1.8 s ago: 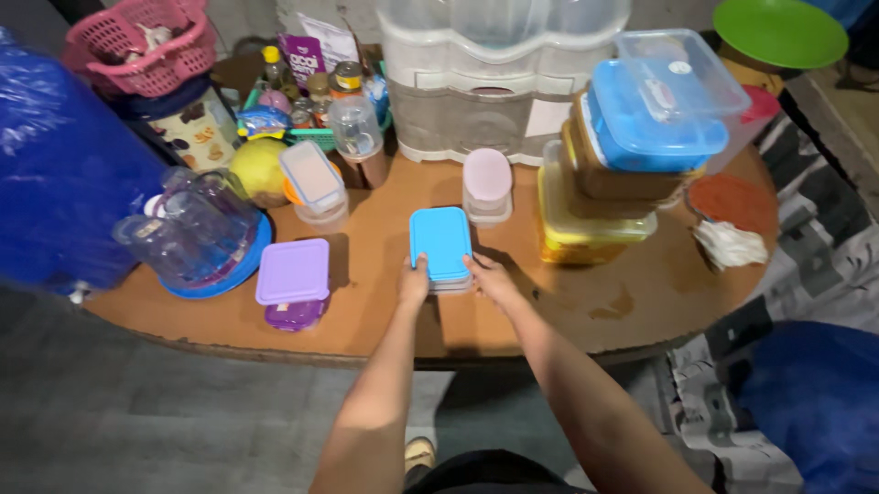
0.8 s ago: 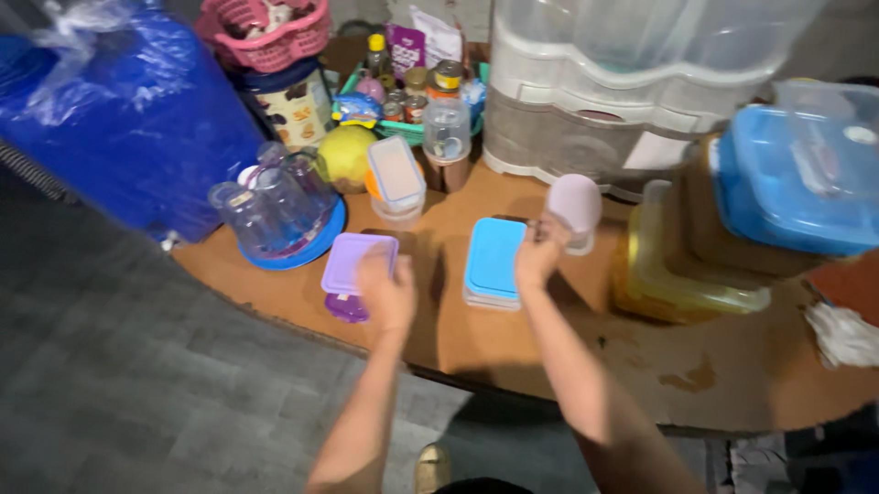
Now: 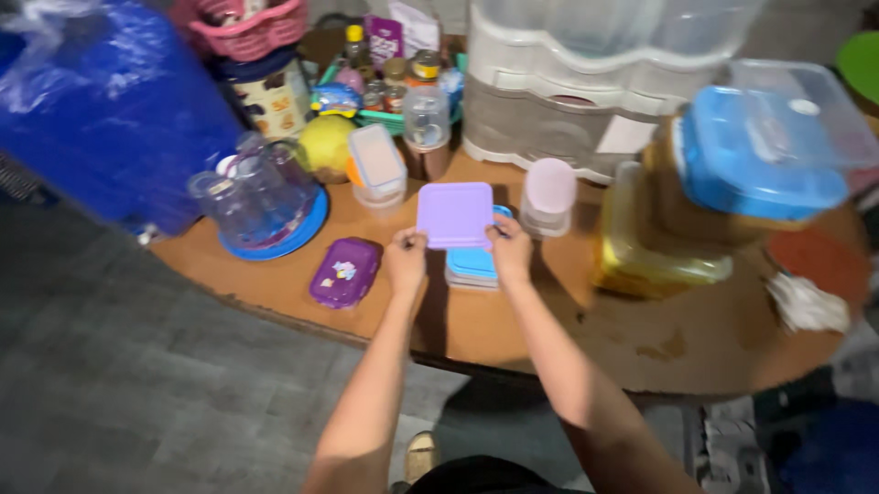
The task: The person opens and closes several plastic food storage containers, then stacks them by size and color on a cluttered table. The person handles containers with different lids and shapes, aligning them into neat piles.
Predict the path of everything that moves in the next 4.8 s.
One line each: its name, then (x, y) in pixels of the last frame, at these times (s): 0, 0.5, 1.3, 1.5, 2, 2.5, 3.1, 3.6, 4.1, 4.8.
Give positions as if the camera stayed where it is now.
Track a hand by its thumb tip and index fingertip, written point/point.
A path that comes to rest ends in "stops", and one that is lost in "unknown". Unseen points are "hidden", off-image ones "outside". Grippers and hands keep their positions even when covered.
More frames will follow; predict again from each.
square lavender-lidded container: (455, 215) (485, 230) (397, 290) (407, 285) (399, 294) (399, 294) (390, 286) (471, 205) (491, 212) (395, 256)
dark purple box with sticker: (345, 272) (345, 272) (333, 268) (336, 244) (479, 226) (480, 236) (484, 247) stops
left hand: (422, 233)/(419, 232) (455, 237)/(451, 239) (342, 274)/(304, 277) (337, 254)/(305, 248) (456, 233)/(452, 227) (426, 235)/(416, 236) (359, 285)/(364, 288) (435, 212)/(435, 206) (457, 218)/(458, 219) (371, 271)/(379, 270)
right hand: (488, 229)/(493, 218) (512, 247)/(518, 240) (429, 292)/(429, 277) (433, 289)/(437, 287) (499, 241)/(511, 227) (498, 250)/(505, 240) (416, 299)/(421, 295) (508, 223)/(505, 220) (527, 231)/(524, 230) (546, 229)/(546, 228)

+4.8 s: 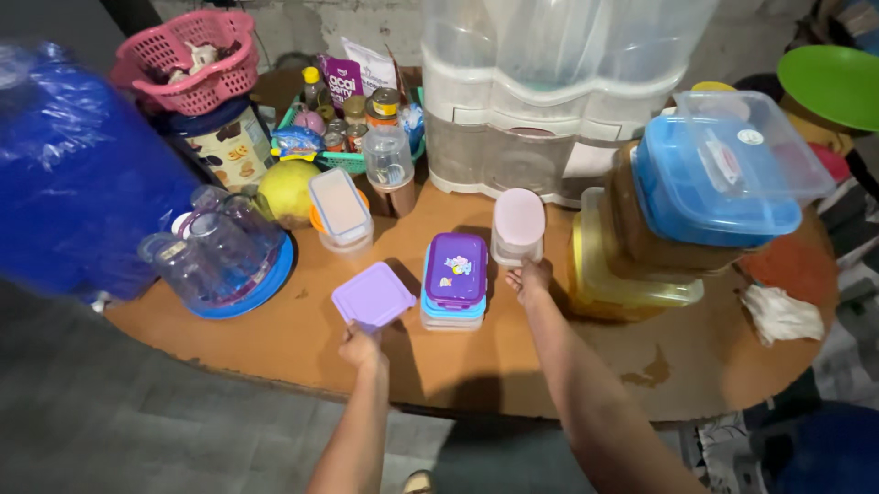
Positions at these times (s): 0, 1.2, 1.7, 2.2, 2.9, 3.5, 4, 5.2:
square lavender-lidded container: (372, 298) (472, 257) stops
stacked clear containers with oval pink lid: (519, 225) (508, 178) (476, 218) (483, 212) stops
blue-rimmed clear box on orange-lidded tub: (341, 209) (341, 209) (341, 209) (341, 209) (355, 204) (357, 199) (386, 236) (407, 266)
left hand: (348, 318)/(357, 315) (512, 184)/(485, 157) (472, 222)/(441, 192) (415, 243)/(427, 241) (326, 213)/(354, 214) (324, 197)/(328, 207) (362, 223)/(377, 233) (599, 265)/(601, 271)
right hand: (522, 255)/(522, 254) (530, 220)/(535, 216) (501, 262)/(494, 264) (513, 242)/(502, 250) (514, 311)/(502, 329) (403, 187)/(392, 201) (417, 240)/(390, 246) (733, 285)/(726, 277)

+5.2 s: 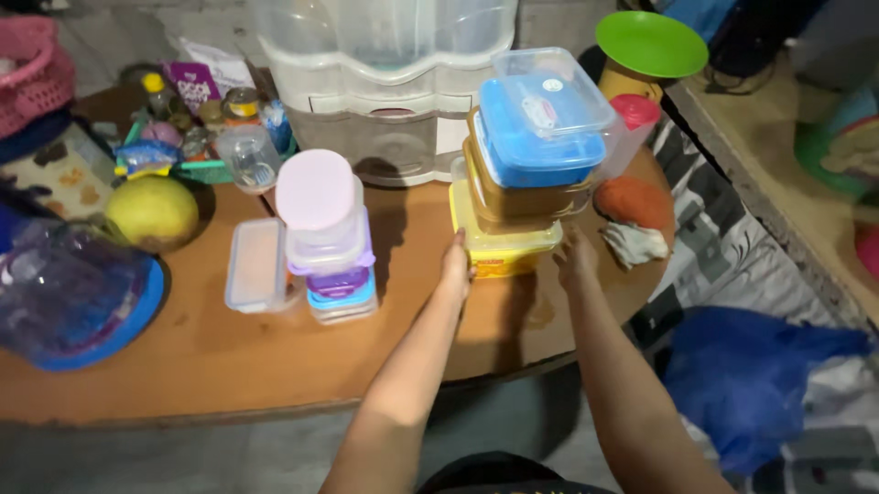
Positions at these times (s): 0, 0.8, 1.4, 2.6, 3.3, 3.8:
large stack of yellow, brown and blue containers: (526, 167) (455, 195) (450, 207) (431, 274) stops
left hand: (461, 231)/(468, 237) (398, 260)/(408, 263) (399, 283)/(403, 279) (380, 297)/(320, 261) (344, 253)/(274, 192) (322, 275)/(253, 245)
right hand: (574, 228)/(571, 222) (503, 249)/(493, 244) (486, 265)/(492, 252) (420, 269)/(481, 206) (420, 243)/(432, 153) (406, 266)/(451, 181)

